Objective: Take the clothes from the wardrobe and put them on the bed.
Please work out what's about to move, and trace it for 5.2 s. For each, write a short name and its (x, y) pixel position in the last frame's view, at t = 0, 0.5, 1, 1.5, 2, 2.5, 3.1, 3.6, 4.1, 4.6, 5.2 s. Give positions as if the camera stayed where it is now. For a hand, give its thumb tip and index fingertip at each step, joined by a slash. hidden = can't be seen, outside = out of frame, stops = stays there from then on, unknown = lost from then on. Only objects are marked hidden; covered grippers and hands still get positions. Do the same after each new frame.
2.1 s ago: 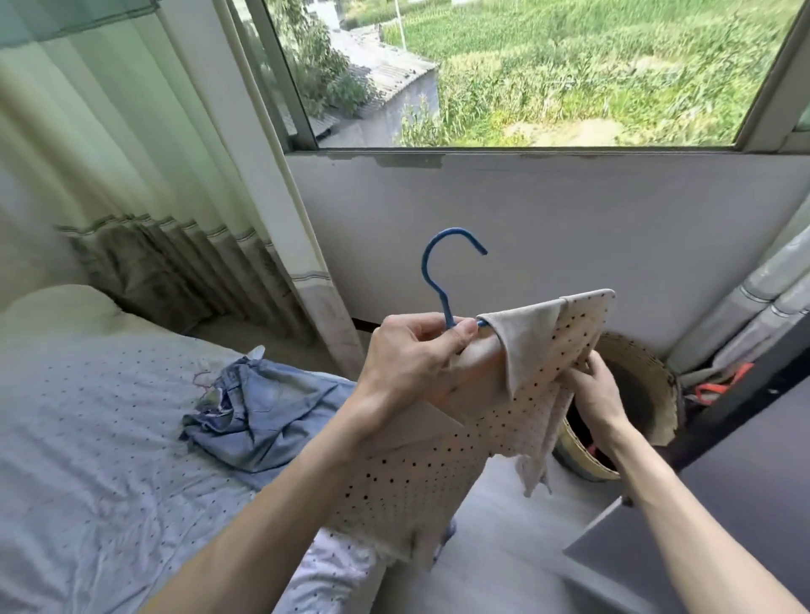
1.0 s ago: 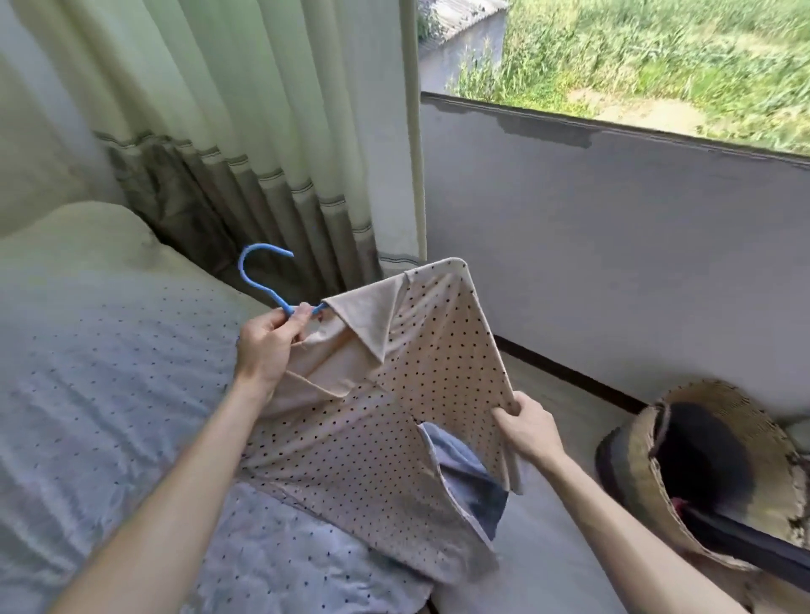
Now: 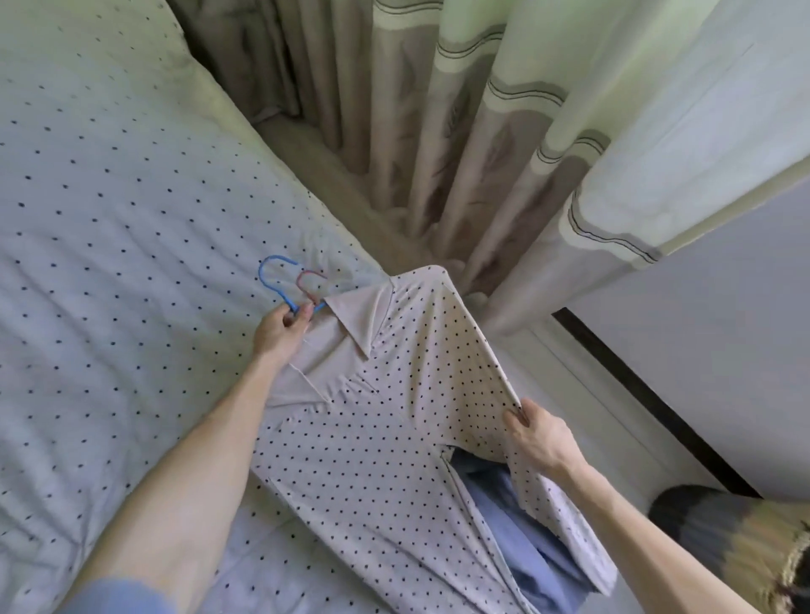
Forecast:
beige polka-dot shirt on blue hanger: (373, 443) (367, 440) (384, 439) (403, 450) stops
left hand: (310, 301)/(307, 322) (328, 305)/(321, 316) (331, 325)/(319, 340) (518, 551)/(513, 503) outside unknown
right hand: (507, 410)/(512, 426) (469, 454)/(483, 409) (518, 495)/(524, 456) outside outside unknown

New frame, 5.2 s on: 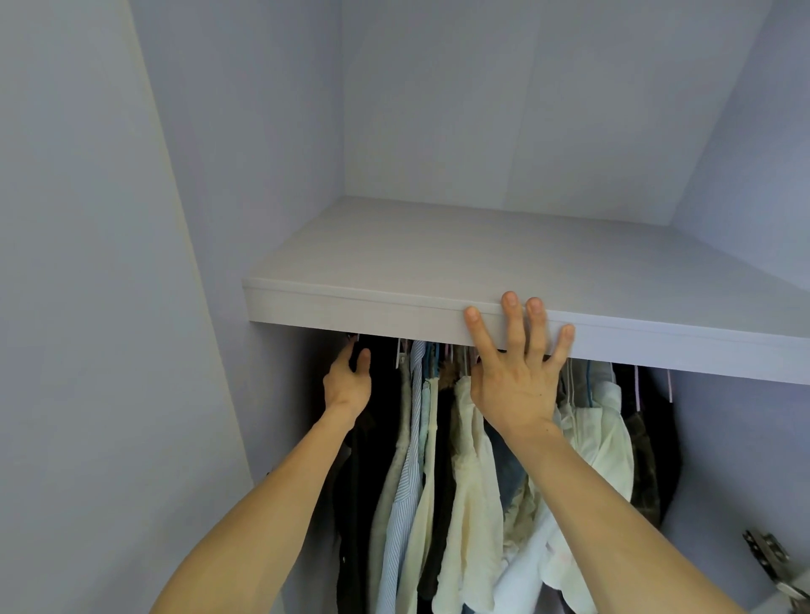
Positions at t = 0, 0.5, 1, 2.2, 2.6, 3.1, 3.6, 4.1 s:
black gathered-neck blouse on white hanger: (352, 468) (351, 526) (325, 597) hidden hidden hidden hidden hidden
left hand: (364, 349)/(353, 337) (365, 414)/(355, 387) (308, 578)/(309, 532) unknown
right hand: (482, 359)/(476, 303) (483, 363)/(479, 304) (376, 537)/(391, 480) unknown

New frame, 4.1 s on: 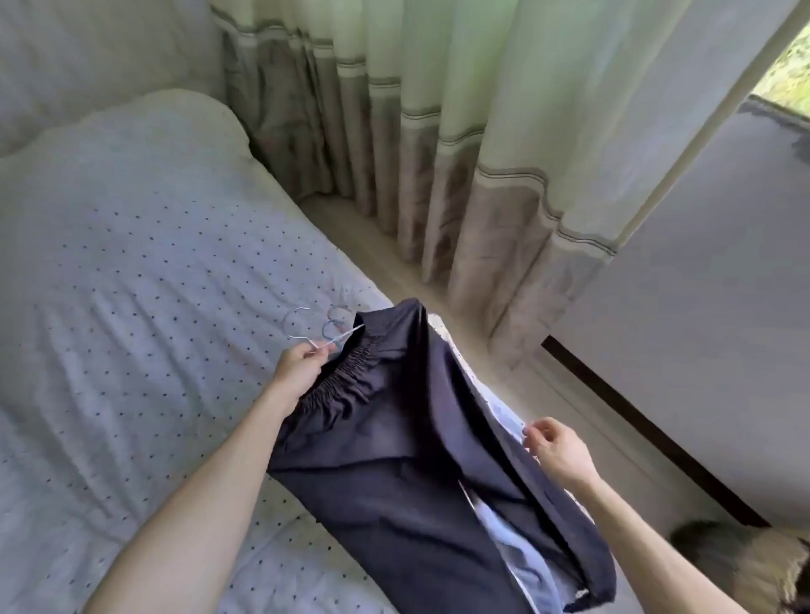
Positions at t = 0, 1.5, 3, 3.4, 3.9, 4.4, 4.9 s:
black gathered-neck blouse on white hanger: (399, 456) (423, 522) stops
left hand: (326, 347)/(336, 347) (446, 510)/(450, 492) unknown
right hand: (528, 430)/(524, 441) (474, 559)/(484, 540) unknown

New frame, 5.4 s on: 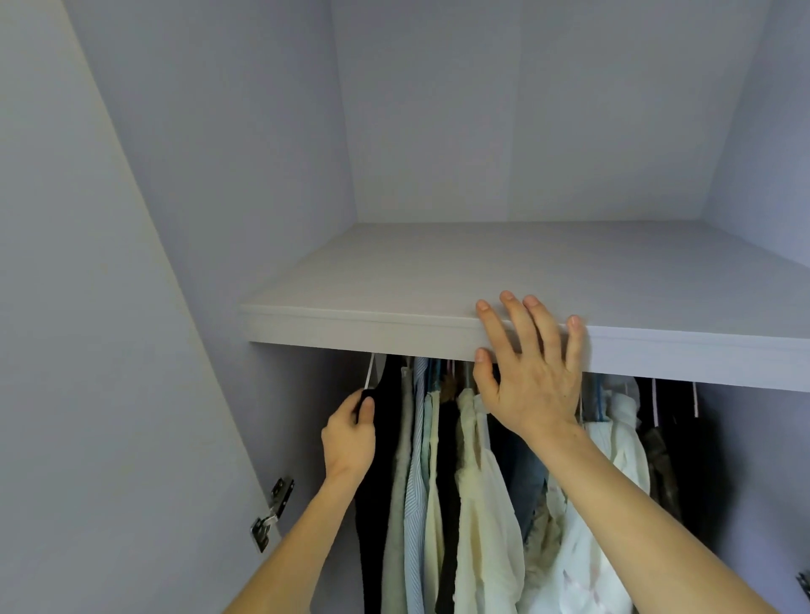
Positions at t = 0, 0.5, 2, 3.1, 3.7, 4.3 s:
black round-neck top on white hanger: (376, 475) (333, 601) hidden hidden hidden hidden
left hand: (367, 400)/(369, 388) (281, 604)/(302, 576) unknown
right hand: (485, 342)/(494, 294) (342, 510)/(360, 449) unknown

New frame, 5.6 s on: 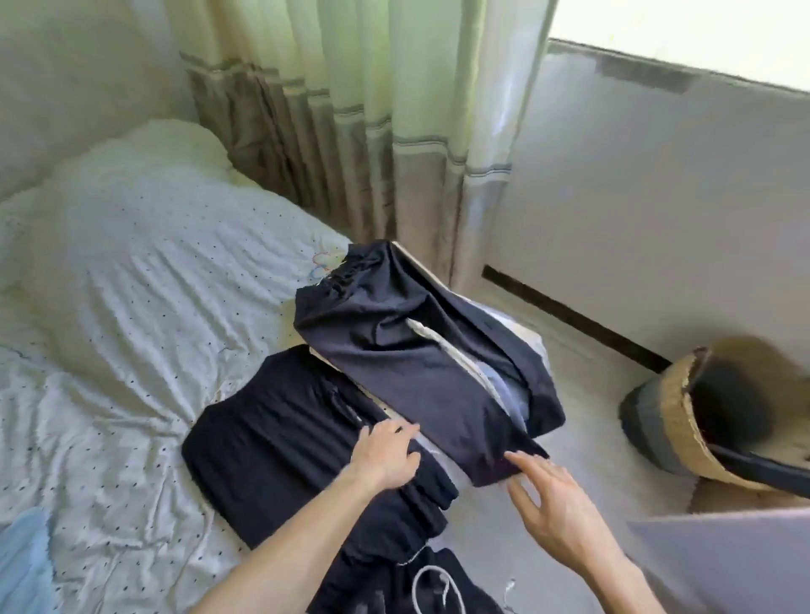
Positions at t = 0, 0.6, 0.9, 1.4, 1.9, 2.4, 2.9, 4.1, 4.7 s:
grey knit sweater on pink hanger: hidden outside outside outside outside outside outside outside (557, 533)
left hand: (416, 449)/(415, 420) outside outside unknown
right hand: (510, 479)/(504, 447) outside outside unknown

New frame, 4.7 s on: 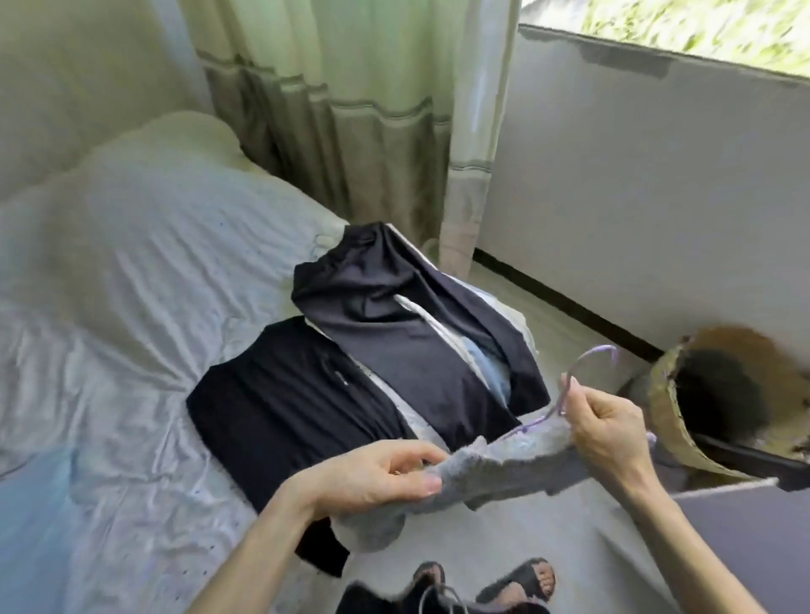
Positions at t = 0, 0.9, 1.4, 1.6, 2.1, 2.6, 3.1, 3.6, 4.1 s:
grey knit sweater on pink hanger: (494, 471) (375, 455) (315, 438) (307, 440) (300, 432) (320, 438) (312, 445) (307, 438) (296, 421)
left hand: (448, 481)/(459, 471) (317, 397)/(329, 400) (228, 328)/(232, 336) (220, 319)/(224, 326) (205, 323)/(204, 322) (233, 341)/(232, 341) (229, 349)/(216, 345) (223, 510)/(216, 513) (299, 515)/(286, 507)
right hand: (560, 378)/(565, 430) (438, 333)/(433, 341) (369, 332)/(363, 365) (315, 369)/(327, 379) (295, 352)/(293, 346) (296, 363)/(300, 362) (300, 379)/(314, 360) (326, 429)/(350, 389) (368, 453)/(378, 439)

